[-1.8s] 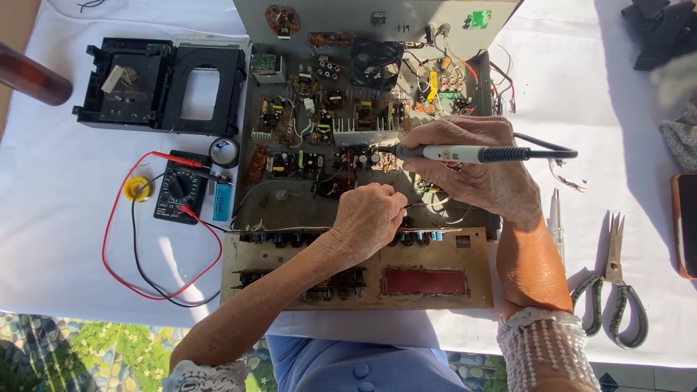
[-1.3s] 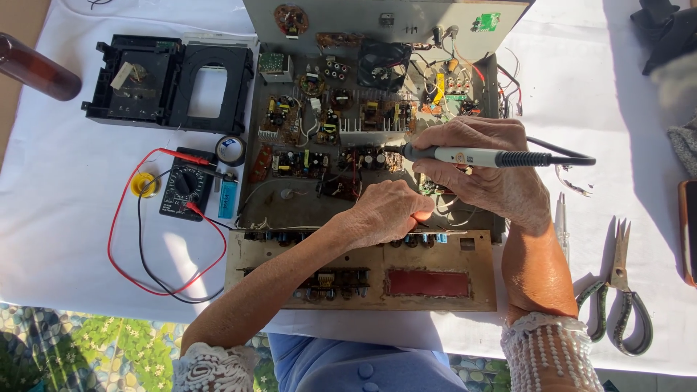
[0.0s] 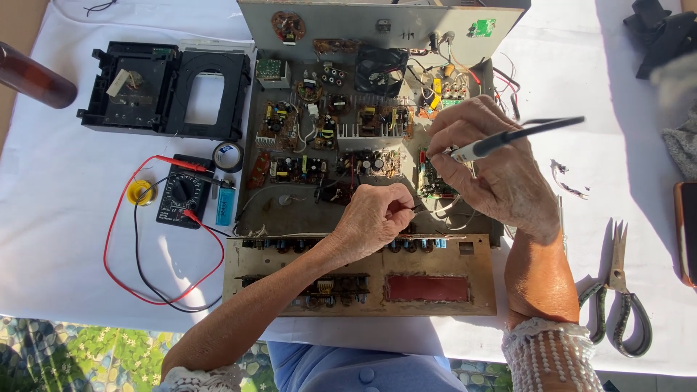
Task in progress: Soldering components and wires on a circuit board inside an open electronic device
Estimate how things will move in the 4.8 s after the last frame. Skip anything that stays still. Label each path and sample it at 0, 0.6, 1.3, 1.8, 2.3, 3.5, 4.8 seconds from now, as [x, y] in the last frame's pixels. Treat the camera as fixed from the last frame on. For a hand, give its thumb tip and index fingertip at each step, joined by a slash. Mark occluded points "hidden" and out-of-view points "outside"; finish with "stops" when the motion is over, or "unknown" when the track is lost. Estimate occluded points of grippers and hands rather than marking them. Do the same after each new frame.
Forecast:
white and grey soldering iron: [468, 152] [417, 199] [417, 201] [416, 199] [415, 210] [511, 105] [489, 34]
thin white wire: [416, 207] hidden hidden hidden [358, 205] [417, 225] [378, 237]
left hand: [404, 212]/[408, 212] [410, 217]/[410, 217] [410, 220]/[404, 218] [400, 219]/[399, 224] [413, 254]/[412, 233] [408, 244]/[412, 227] [357, 69]/[382, 45]
right hand: [423, 153]/[424, 151] [410, 210]/[400, 197] [416, 210]/[408, 203] [410, 213]/[410, 209] [414, 223]/[432, 219] [539, 109]/[482, 92] [449, 29]/[453, 28]

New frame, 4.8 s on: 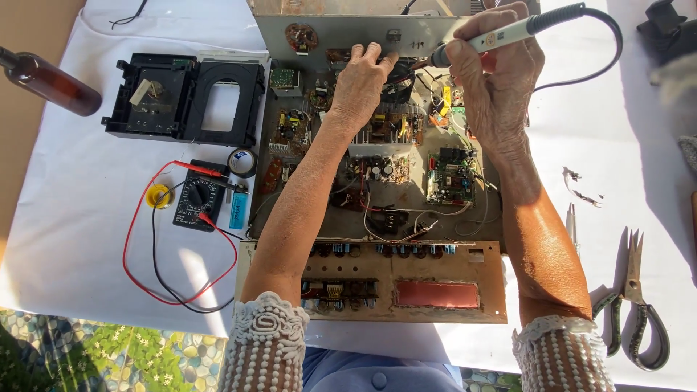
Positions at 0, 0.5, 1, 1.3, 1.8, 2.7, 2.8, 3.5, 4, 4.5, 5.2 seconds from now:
white and grey soldering iron: [492, 40] [494, 30] [472, 11] [429, 61] [428, 54] [442, 56] [440, 60] [493, 18] [493, 53] [433, 59] [378, 110]
left hand: [366, 76]/[390, 52] [390, 70]/[391, 40] [383, 72]/[392, 58] [387, 70]/[393, 59] [382, 72]/[392, 63] [387, 71]/[392, 60] [386, 72]/[392, 60] [389, 73]/[391, 56] [383, 61]/[392, 48] [397, 100]/[400, 76] [337, 151]/[331, 111]
right hand: [453, 36]/[457, 35] [459, 27]/[464, 26] [458, 13]/[453, 20] [416, 80]/[432, 72] [417, 72]/[420, 70] [432, 70]/[433, 67] [434, 68]/[439, 70] [464, 12]/[454, 30] outside/[475, 38] [400, 39]/[401, 76] [346, 136]/[357, 166]

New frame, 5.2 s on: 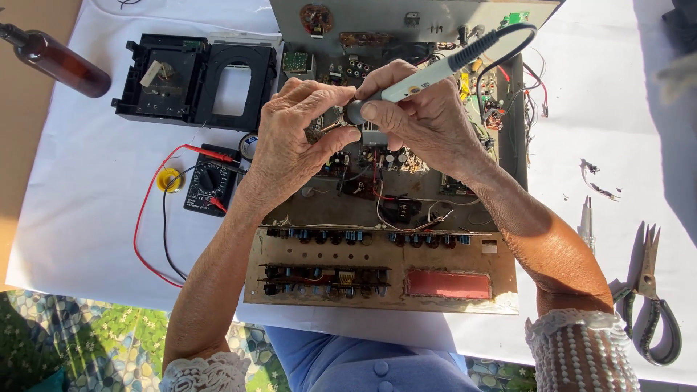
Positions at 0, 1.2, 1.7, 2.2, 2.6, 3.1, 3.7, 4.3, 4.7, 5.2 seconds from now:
white and grey soldering iron: [405, 88] [383, 130] [355, 154] [346, 165] [346, 168] [346, 162] [339, 167] [340, 164] [367, 129] [383, 124]
thin black wire: hidden hidden [313, 176] [309, 177] [305, 177] [315, 177] [320, 177] [321, 178] [330, 177] [323, 175]
left hand: [359, 132]/[353, 91] [301, 179]/[299, 181] [298, 175]/[296, 174] [301, 175]/[297, 175] [299, 171]/[296, 173] [308, 182]/[311, 185] [305, 193]/[318, 184] [304, 190]/[321, 184] [309, 186]/[320, 181] [310, 186]/[314, 179]
right hand: [373, 114]/[379, 147] [351, 145]/[357, 140] [355, 175]/[355, 157] [357, 177]/[353, 162] [356, 177]/[352, 164] [359, 167]/[354, 159] [361, 169]/[354, 161] [358, 168]/[352, 159] [375, 140]/[371, 130] [397, 140]/[391, 120]

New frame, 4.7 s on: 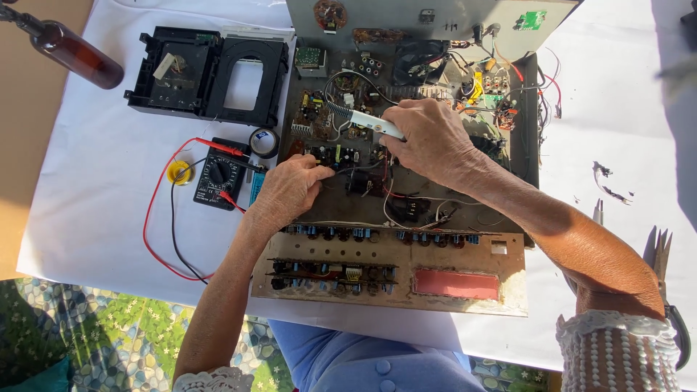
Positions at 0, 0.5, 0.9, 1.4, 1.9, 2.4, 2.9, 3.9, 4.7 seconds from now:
white and grey soldering iron: [379, 125] [394, 120] [394, 136] [400, 136] [397, 134] [397, 132] [396, 132] [396, 131] [300, 153]
thin black wire: [343, 171] [337, 169] [334, 167] [304, 183] [304, 183] [293, 181] [296, 182] [305, 180] [285, 198]
left hand: [318, 182]/[329, 177] [319, 181]/[323, 174] [315, 178]/[319, 173] [296, 156]/[304, 151] [240, 218]/[248, 206] [264, 216]/[268, 207] [267, 207]/[270, 203] [289, 179]/[296, 168] [286, 189]/[289, 189]
right hand: [387, 136]/[383, 126] [408, 137]/[402, 116] [409, 128]/[406, 125] [403, 139]/[407, 128] [399, 135]/[400, 128] [400, 132]/[401, 130] [402, 134]/[402, 129] [395, 132]/[400, 129] [304, 180]/[284, 180]

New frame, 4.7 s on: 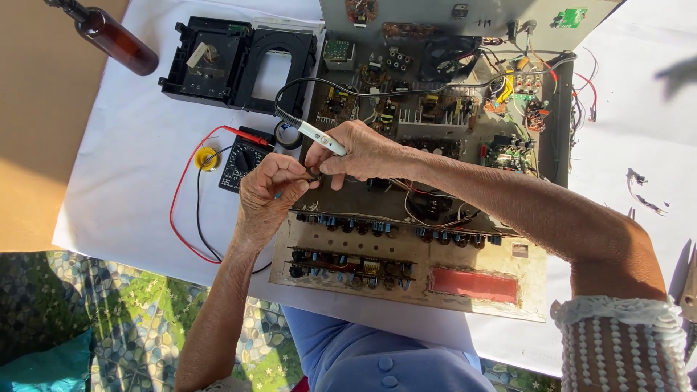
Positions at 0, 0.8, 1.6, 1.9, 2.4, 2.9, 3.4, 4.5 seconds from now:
white and grey soldering iron: [325, 140] [328, 149] [324, 162] [318, 148] [309, 136] [307, 138] [299, 155] [413, 55]
thin black wire: [316, 176] [316, 173] [316, 178] [313, 160] [306, 162] [303, 166] [302, 187] [308, 174]
left hand: [308, 175]/[311, 176] [319, 179]/[312, 168] [312, 177]/[308, 167] [304, 165]/[305, 166] [299, 164]/[304, 157] [305, 175]/[300, 163] [300, 191]/[296, 192] [290, 198]/[279, 193]
right hand: [327, 167]/[307, 166] [320, 174]/[317, 167] [320, 171]/[317, 167] [315, 159]/[312, 159] [311, 163]/[311, 158] [311, 168]/[313, 164] [306, 181]/[309, 180] [419, 38]/[386, 44]

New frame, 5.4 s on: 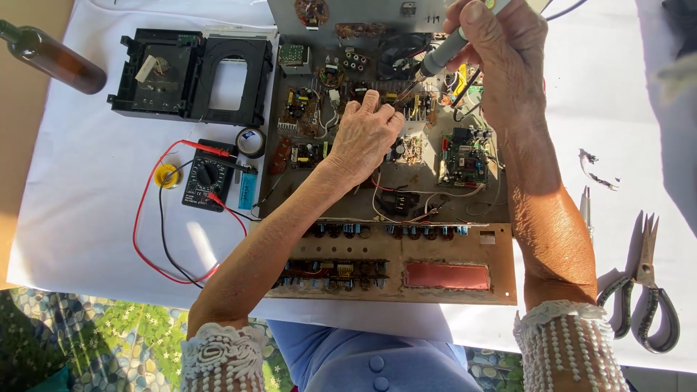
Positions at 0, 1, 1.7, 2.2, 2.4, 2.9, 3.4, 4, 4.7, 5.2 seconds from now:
white and grey soldering iron: [457, 41] [501, 42] [591, 92] [636, 117] [652, 125] [483, 117] [475, 113] [469, 116] [463, 122] [456, 139]
right hand: [472, 13]/[454, 6] [518, 14]/[502, 17] unknown

